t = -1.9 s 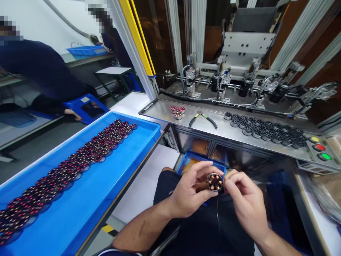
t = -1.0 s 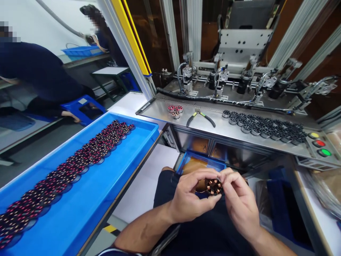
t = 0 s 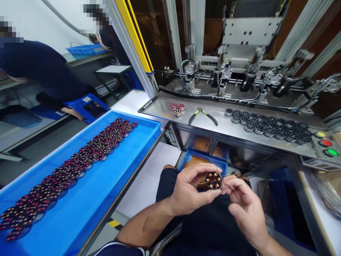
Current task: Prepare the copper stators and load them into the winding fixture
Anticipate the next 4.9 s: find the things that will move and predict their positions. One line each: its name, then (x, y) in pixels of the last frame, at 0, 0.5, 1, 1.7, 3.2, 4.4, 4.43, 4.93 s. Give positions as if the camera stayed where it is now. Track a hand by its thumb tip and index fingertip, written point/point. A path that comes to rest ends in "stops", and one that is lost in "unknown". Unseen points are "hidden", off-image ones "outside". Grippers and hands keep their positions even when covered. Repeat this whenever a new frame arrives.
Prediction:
copper-wound stator: (214, 181) (215, 186) (212, 188) (215, 187) (228, 185) (230, 190) stops
left hand: (221, 195)/(218, 172) (221, 200)/(221, 177) (216, 202)/(221, 179) (220, 202)/(224, 179) (224, 203)/(228, 178) (237, 219)/(227, 186) (238, 220)/(228, 185) (232, 208)/(235, 181)
right hand: (231, 202)/(228, 187) (227, 191)/(227, 196) (233, 194)/(232, 198) (227, 203)/(226, 203) (241, 189)/(239, 193) (243, 191)/(241, 202) (242, 190)/(240, 202) (236, 184)/(234, 201)

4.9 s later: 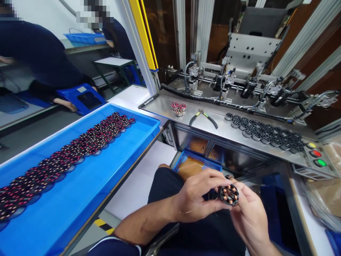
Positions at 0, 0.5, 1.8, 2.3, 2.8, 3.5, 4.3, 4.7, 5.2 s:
copper-wound stator: (230, 194) (230, 199) (226, 189) (219, 192) (211, 195) (214, 179) (225, 190) (218, 185) (218, 193)
left hand: (231, 211)/(236, 185) (225, 192)/(233, 204) (215, 221)/(225, 191) unknown
right hand: (235, 187)/(232, 204) (247, 203)/(242, 205) unknown

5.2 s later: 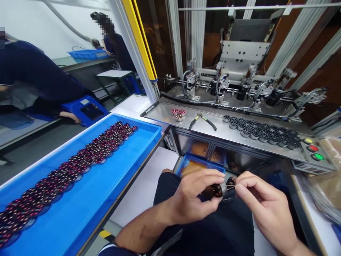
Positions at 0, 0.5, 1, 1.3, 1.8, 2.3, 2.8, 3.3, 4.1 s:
copper-wound stator: (219, 189) (220, 185) (221, 186) (219, 188) (186, 174) (173, 173) (194, 169) (199, 171) (200, 174)
green and black cutting pliers: (201, 120) (201, 120) (201, 120) (201, 120) (201, 120) (206, 118) (222, 200) stops
left hand: (220, 195)/(228, 183) (221, 193)/(225, 177) (223, 198)/(227, 179) (221, 197)/(227, 181) (190, 184)/(189, 167) (177, 183)/(174, 168) (198, 179)/(196, 162) (204, 181)/(203, 164) (201, 178)/(204, 169)
right hand: (236, 186)/(239, 198) (230, 197)/(233, 200) (247, 179)/(246, 188) (232, 196)/(231, 195) (197, 127)/(205, 121) (202, 120)/(206, 121) (218, 214)/(216, 192) (222, 213)/(214, 188) (222, 208)/(213, 186)

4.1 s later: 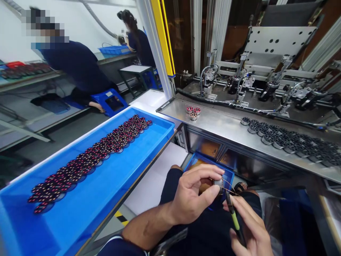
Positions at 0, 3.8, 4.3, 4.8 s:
copper-wound stator: (217, 185) (207, 179) (203, 184) (114, 161)
green and black cutting pliers: (233, 215) hidden (240, 200) (222, 117)
left hand: (218, 190)/(222, 180) (199, 181)/(207, 163) (197, 192)/(201, 162) (122, 165)/(117, 155)

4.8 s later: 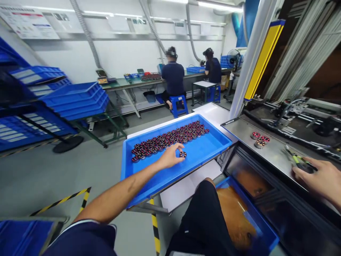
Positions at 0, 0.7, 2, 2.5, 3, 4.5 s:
copper-wound stator: (182, 154) (183, 140) hidden hidden hidden hidden
copper-wound stator: (259, 144) (259, 144) (279, 182) outside outside outside
green and black cutting pliers: (298, 161) (294, 161) (304, 167) stops
left hand: (186, 160)/(185, 151) (187, 143)/(187, 136) (281, 191)/(276, 162) outside/(323, 238) outside/(321, 236) outside
right hand: (294, 168)/(302, 161) (292, 164)/(298, 160) (331, 189)/(323, 185) outside outside outside

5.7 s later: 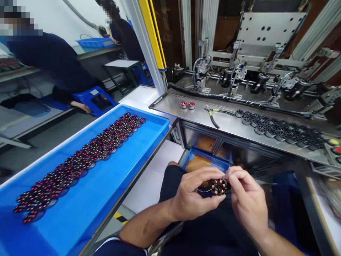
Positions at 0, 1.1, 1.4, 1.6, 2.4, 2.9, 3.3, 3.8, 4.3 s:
copper-wound stator: (219, 186) (216, 187) (217, 189) (218, 189) (223, 195) (224, 192) (227, 185) (230, 193) (231, 186)
left hand: (225, 198)/(225, 177) (222, 203)/(223, 178) (223, 205)/(225, 181) (224, 202)/(225, 180) (231, 221)/(229, 187) (235, 217)/(222, 183) (219, 196)/(226, 183) (211, 203)/(211, 186) (225, 209)/(222, 184)
right hand: (231, 178)/(231, 183) (233, 194)/(233, 191) (231, 197)/(229, 200) (231, 204)/(228, 208) (238, 201)/(232, 209) (236, 196)/(235, 200) (241, 190)/(238, 194) (242, 193)/(240, 201) (246, 192)/(243, 198)

